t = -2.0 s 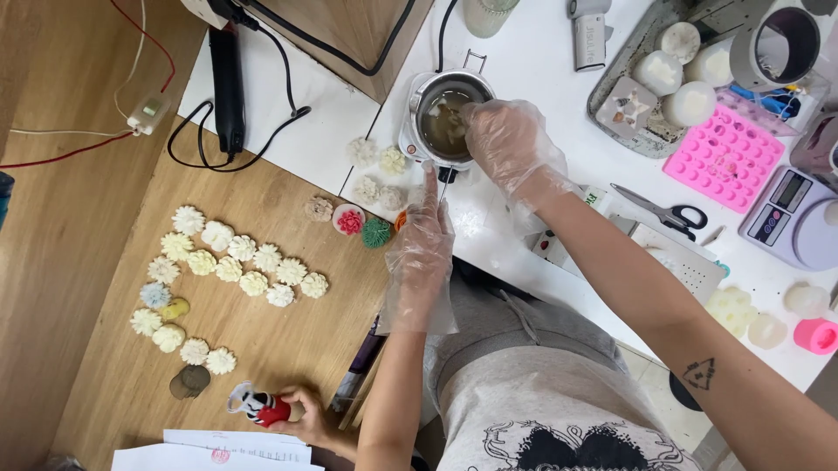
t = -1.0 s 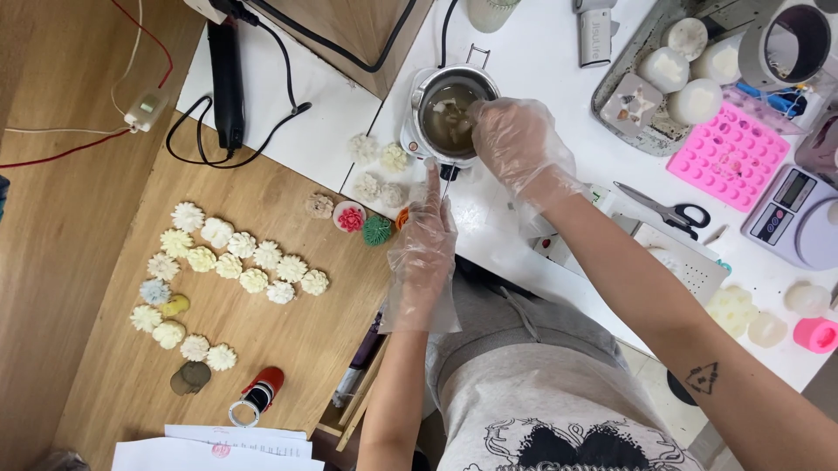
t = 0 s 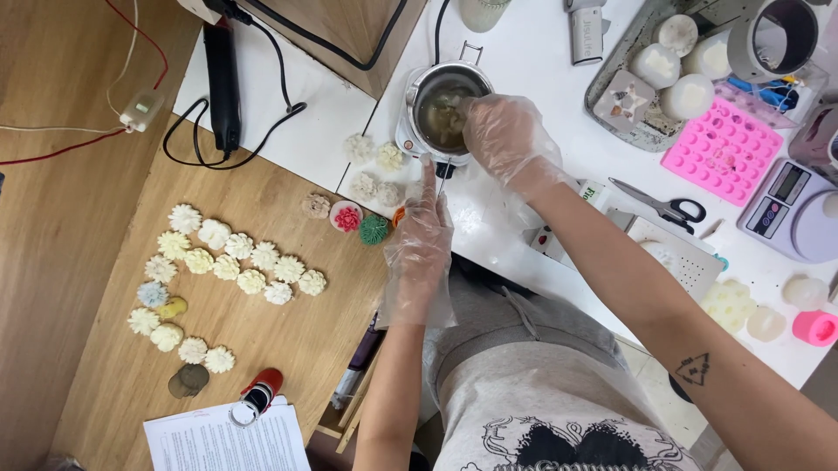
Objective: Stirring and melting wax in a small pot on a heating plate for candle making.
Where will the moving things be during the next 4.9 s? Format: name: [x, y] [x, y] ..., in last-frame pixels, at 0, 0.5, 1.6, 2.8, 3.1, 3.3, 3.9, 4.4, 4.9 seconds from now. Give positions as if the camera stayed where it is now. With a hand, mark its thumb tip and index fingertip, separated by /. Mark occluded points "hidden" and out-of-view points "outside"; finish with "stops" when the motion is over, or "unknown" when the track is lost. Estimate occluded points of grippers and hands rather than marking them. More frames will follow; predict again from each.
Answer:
gold stirring spoon: [466, 106] [470, 100] [465, 114] [480, 105] [478, 119] [478, 111] [469, 95] [470, 97] [471, 87]
right hand: [473, 114]/[477, 112] [474, 109]/[481, 110] [473, 118]/[475, 121] [491, 106]/[493, 113] [499, 117]/[515, 129] [492, 107]/[497, 116] [480, 101]/[480, 98] [474, 101]/[489, 105] [480, 94]/[482, 99]

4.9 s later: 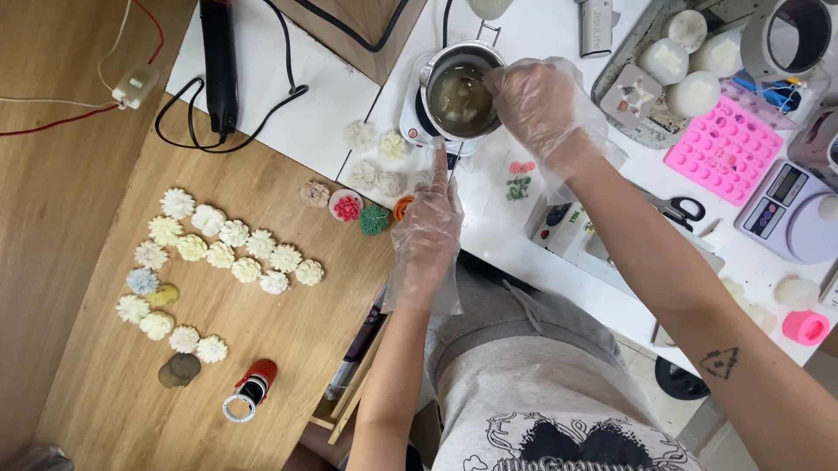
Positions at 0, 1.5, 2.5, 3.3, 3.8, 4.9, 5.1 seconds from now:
small steel melting pot: [465, 92] [466, 92] [468, 89] [468, 87] [469, 89] [489, 85] [488, 85]
gold stirring spoon: [483, 79] [498, 89] [482, 70] [477, 87] [484, 88] [499, 96] [495, 101]
left hand: [453, 186]/[431, 143] [449, 197]/[432, 145] [461, 191]/[439, 144] [461, 189]/[440, 143] [459, 186]/[439, 142] [475, 184]/[461, 141] [475, 191]/[460, 145]
right hand: [493, 86]/[494, 91] [510, 97]/[519, 109] [494, 71]/[493, 72] [484, 86]/[482, 81] [490, 99]/[486, 95] [504, 106]/[506, 107] [499, 107]/[497, 106]

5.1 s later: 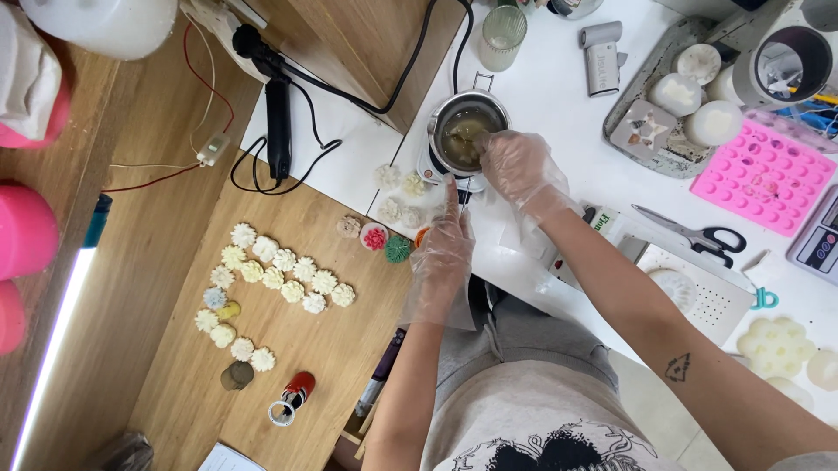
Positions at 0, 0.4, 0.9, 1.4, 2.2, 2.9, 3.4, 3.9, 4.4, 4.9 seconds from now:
small steel melting pot: [469, 132] [466, 137] [466, 139] [460, 136] [453, 132] [452, 132] stops
gold stirring spoon: [481, 144] [477, 139] [478, 139] [469, 139] [465, 143] [466, 128] [475, 117] [470, 123] [473, 143] [476, 131]
left hand: [465, 223]/[446, 182] [466, 220]/[443, 182] [463, 219]/[441, 181] [457, 222]/[436, 183] [454, 217]/[432, 181] [453, 211]/[429, 176] [453, 218]/[428, 179] [453, 211]/[428, 176] [453, 213]/[428, 180] [454, 217]/[429, 183]
right hand: [484, 149]/[482, 148] [485, 148]/[484, 148] [484, 145]/[483, 144] [469, 146]/[471, 143] [472, 144]/[471, 143] [475, 133]/[474, 133] [484, 120]/[479, 122] [474, 126]/[476, 125] [478, 142]/[472, 143] [478, 136]/[479, 140]

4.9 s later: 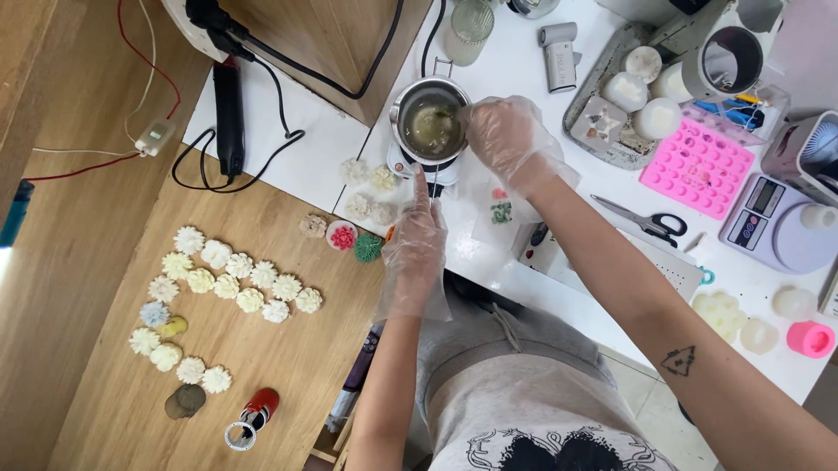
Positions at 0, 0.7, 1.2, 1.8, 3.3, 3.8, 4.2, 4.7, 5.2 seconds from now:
gold stirring spoon: [460, 115] [445, 131] [444, 132] [444, 137] [444, 118] [445, 112] [448, 113] [456, 106] [498, 113]
left hand: [438, 206]/[413, 170] [434, 207]/[409, 168] [434, 213]/[410, 171] [435, 212]/[410, 169] [436, 211]/[418, 170] [439, 208]/[414, 168] [441, 208]/[413, 168] [441, 204]/[413, 166] [401, 205]/[412, 211]
right hand: [462, 120]/[462, 125] [460, 136]/[458, 128] [459, 133]/[453, 128] [464, 130]/[460, 126] [453, 127]/[454, 129] [452, 121]/[445, 114] [458, 120]/[448, 113] [464, 116]/[459, 109] [505, 124]/[503, 115]

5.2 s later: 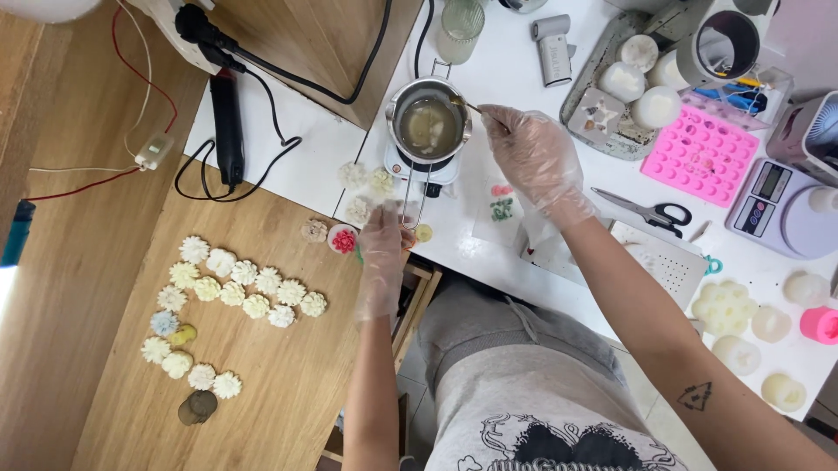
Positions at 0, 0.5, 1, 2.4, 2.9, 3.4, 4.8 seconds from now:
small steel melting pot: [428, 122] [449, 132] [449, 132] [406, 125] [412, 125] [411, 128] [455, 139]
gold stirring spoon: [481, 111] [521, 143] [519, 147] [422, 114] [426, 119] [417, 115] [457, 110]
left hand: [392, 206]/[403, 212] [437, 202]/[444, 205] [432, 202]/[443, 204] [401, 190]/[414, 197] [401, 194]/[414, 196] [407, 197]/[422, 203] [434, 221]/[391, 199]
right hand: [487, 122]/[485, 114] [532, 156]/[528, 146] [529, 160]/[523, 147] [420, 114]/[424, 110] [423, 113]/[427, 123] [416, 110]/[416, 114] [474, 99]/[463, 106]

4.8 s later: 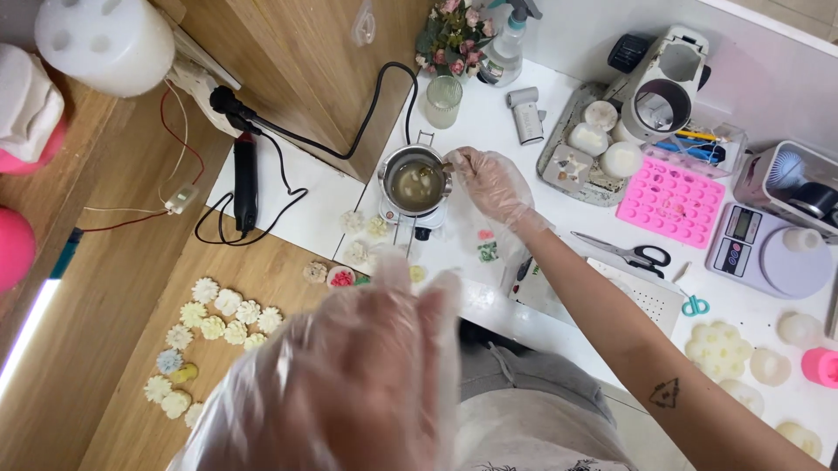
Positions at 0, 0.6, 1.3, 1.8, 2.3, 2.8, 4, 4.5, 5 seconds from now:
gold stirring spoon: [443, 165] [450, 187] [438, 191] [434, 195] [431, 195] [432, 196] [428, 185] [422, 193] [432, 186]
left hand: [394, 245]/[364, 228] [388, 249]/[361, 247] [402, 240]/[412, 246] [393, 240]/[408, 262] [394, 245]/[406, 261] [390, 239]/[403, 259] [399, 241]/[412, 260] stops
right hand: [454, 155]/[449, 161] [473, 187]/[469, 189] [461, 215]/[449, 196] [461, 219]/[444, 196] [457, 214]/[445, 199] [456, 215]/[443, 200] [440, 192]/[435, 185] [433, 193]/[429, 193] [457, 206]/[443, 190]

